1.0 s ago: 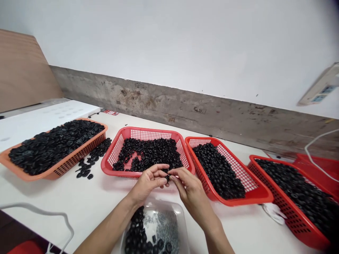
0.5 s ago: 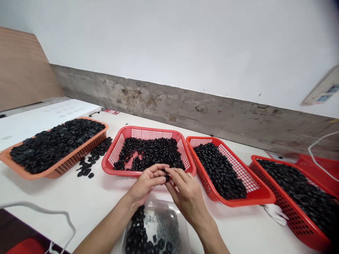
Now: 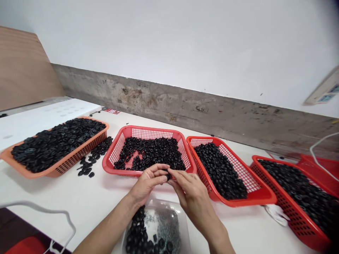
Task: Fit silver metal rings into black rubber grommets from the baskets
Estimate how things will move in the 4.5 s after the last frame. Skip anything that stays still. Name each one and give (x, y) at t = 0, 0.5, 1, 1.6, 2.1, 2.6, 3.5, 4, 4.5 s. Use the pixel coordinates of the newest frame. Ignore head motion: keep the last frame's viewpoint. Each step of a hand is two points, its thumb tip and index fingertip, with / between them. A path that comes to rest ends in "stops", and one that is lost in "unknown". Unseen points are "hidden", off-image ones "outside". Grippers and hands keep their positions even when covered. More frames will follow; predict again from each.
black rubber grommet: (168, 176) (169, 176) (167, 183) (158, 198) (156, 210) (148, 210) (152, 220) (152, 219) (199, 183)
left hand: (168, 178)/(169, 167) (169, 179)/(169, 168) (167, 184)/(165, 174) (162, 197)/(166, 190) (155, 208)/(160, 203) (149, 207)/(154, 202) (153, 220)/(160, 218) (150, 212)/(154, 230) (123, 196)/(128, 197)
right hand: (173, 179)/(167, 170) (176, 176)/(169, 173) (168, 186)/(162, 176) (162, 199)/(156, 193) (161, 207)/(151, 208) (146, 215)/(142, 203) (152, 220)/(147, 218) (151, 220)/(148, 219) (193, 182)/(194, 178)

